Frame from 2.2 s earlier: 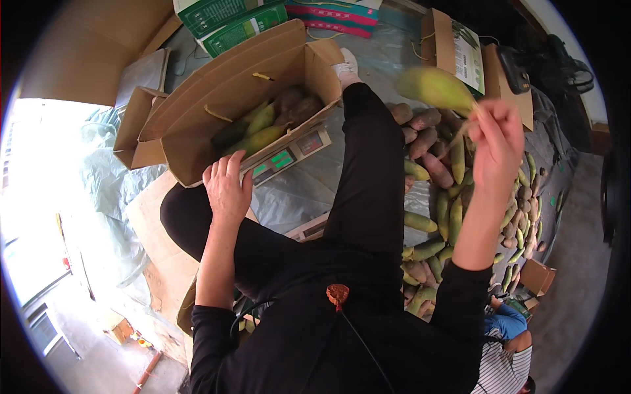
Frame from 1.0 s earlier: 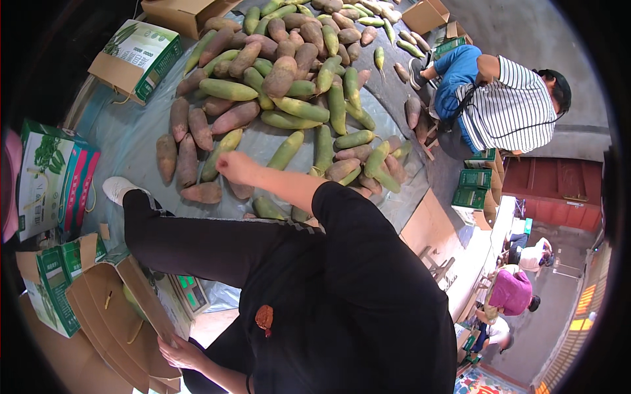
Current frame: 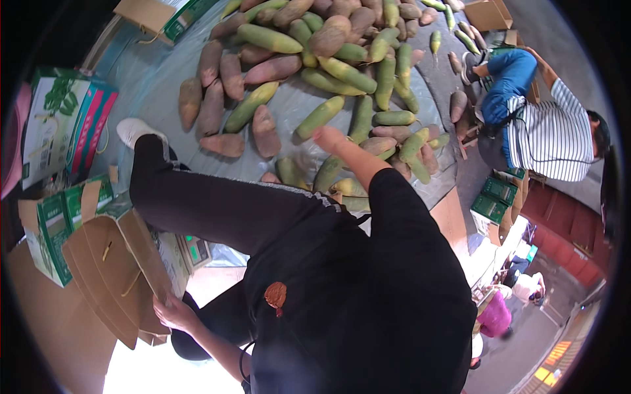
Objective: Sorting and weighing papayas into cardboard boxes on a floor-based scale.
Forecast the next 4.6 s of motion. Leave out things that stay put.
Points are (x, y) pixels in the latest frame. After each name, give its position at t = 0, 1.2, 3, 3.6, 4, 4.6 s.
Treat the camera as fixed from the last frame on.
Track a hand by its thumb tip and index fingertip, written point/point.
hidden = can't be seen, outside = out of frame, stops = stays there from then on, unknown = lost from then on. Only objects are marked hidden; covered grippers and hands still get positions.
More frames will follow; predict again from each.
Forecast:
curved green radish: (327, 172) (327, 172) (295, 126) (69, 250) (108, 325) (125, 258)
left hand: (166, 296)/(155, 297) (168, 298)/(155, 299) (169, 316)/(155, 315) (168, 312)/(158, 309) (167, 313)/(160, 311) (169, 317)/(163, 315)
right hand: (314, 141)/(315, 140) (359, 148)/(363, 149) (304, 73)/(307, 81) unknown

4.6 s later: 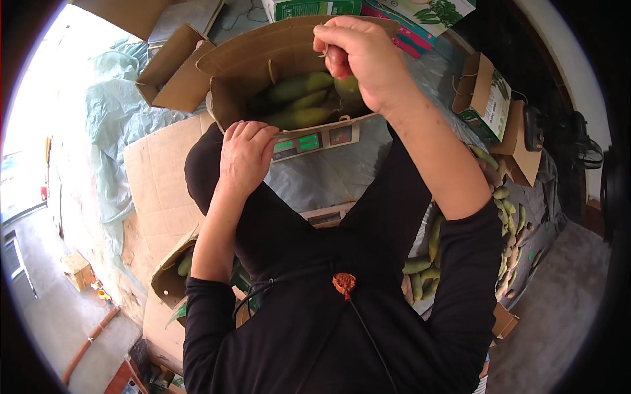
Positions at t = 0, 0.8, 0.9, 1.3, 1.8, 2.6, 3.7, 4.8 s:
curved green radish: (347, 89) (275, 101) (275, 101) (275, 101) (275, 101) (275, 101) hidden hidden
left hand: (273, 139)/(275, 130) (265, 134)/(270, 128) (266, 133)/(271, 126) (259, 128)/(264, 121) (253, 127)/(259, 121) (250, 129)/(256, 120) (255, 118)/(257, 108) (256, 115)/(259, 106)
right hand: (320, 27)/(323, 49) (459, 127)/(453, 128) (458, 160)/(454, 161) (407, 237)/(407, 241) (400, 241)/(407, 242) (400, 232)/(411, 232) (393, 235)/(400, 232) (387, 228)/(396, 225)

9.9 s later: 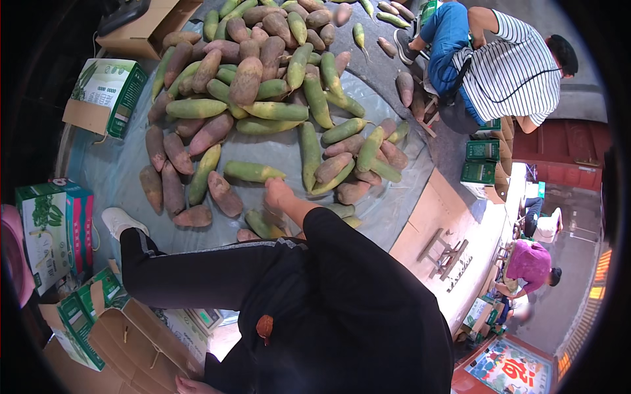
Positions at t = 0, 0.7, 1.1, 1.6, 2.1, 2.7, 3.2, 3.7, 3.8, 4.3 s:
straight green radish: (253, 171) (251, 168) (247, 172) (253, 171) (255, 171) (250, 174) (246, 179) stops
right hand: (270, 194)/(268, 185) (278, 181)/(276, 170) (273, 188)/(271, 180) (280, 192)/(282, 181) (282, 196)/(287, 184) (272, 190)/(278, 178) (272, 191)/(273, 184) (274, 191)/(274, 184) (272, 191)/(274, 184) (270, 194)/(272, 188)

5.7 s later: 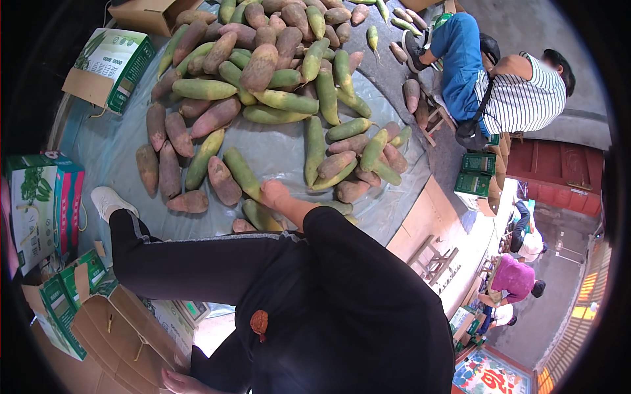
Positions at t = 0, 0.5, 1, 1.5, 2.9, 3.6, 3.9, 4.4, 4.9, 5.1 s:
straight green radish: (243, 174) (246, 172) (247, 172) (246, 172) (254, 171) (247, 171) (255, 164) (260, 167) stops
right hand: (265, 192)/(266, 189) (266, 191)/(268, 189) (266, 192)/(268, 188) (266, 192)/(268, 189) (278, 196)/(282, 192) (263, 208)/(264, 205) (271, 203)/(270, 198) (306, 208)/(305, 204) (329, 172)/(322, 167) (329, 173)/(324, 169)

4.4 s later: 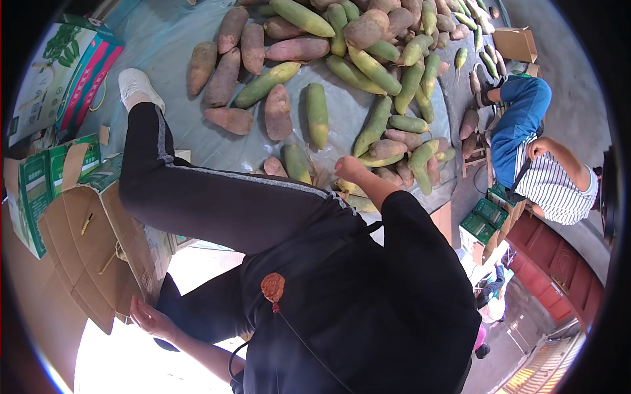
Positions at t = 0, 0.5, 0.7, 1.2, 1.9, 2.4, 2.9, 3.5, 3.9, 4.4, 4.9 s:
open cardboard box with yellow handles: (101, 254) (101, 254) (101, 254) (101, 254) (101, 254) (101, 254) (101, 254) (105, 249) (108, 308) (194, 353) (235, 326)
plump green radish: hidden hidden hidden (119, 220) (119, 220) (119, 220) (119, 220) (117, 227) (102, 282) (189, 330) (229, 319)
curved green radish: hidden hidden hidden (133, 256) (133, 256) (133, 256) (133, 256) (133, 262) (128, 312) (212, 343) (245, 331)
straight green radish: (317, 115) (317, 115) (317, 115) (317, 115) (296, 127) (266, 172) (266, 172) hidden hidden hidden hidden
left hand: (138, 303)/(133, 297) (137, 302)/(132, 296) (137, 302)/(131, 296) (141, 300)/(136, 295) (141, 304)/(134, 301) (142, 312)/(131, 312) (136, 305)/(141, 308) (137, 294)/(145, 298) (149, 338)/(152, 334) (231, 366)/(233, 364) (247, 350)/(249, 349)
right hand: (338, 174)/(338, 170) (375, 150)/(370, 143) (374, 151)/(370, 145) (376, 149)/(374, 142) (333, 151)/(328, 138) (296, 109)/(298, 100) (83, 166)/(91, 138) (78, 171)/(85, 151) (56, 274)/(56, 256) (161, 333)/(156, 323) (186, 324)/(182, 313)

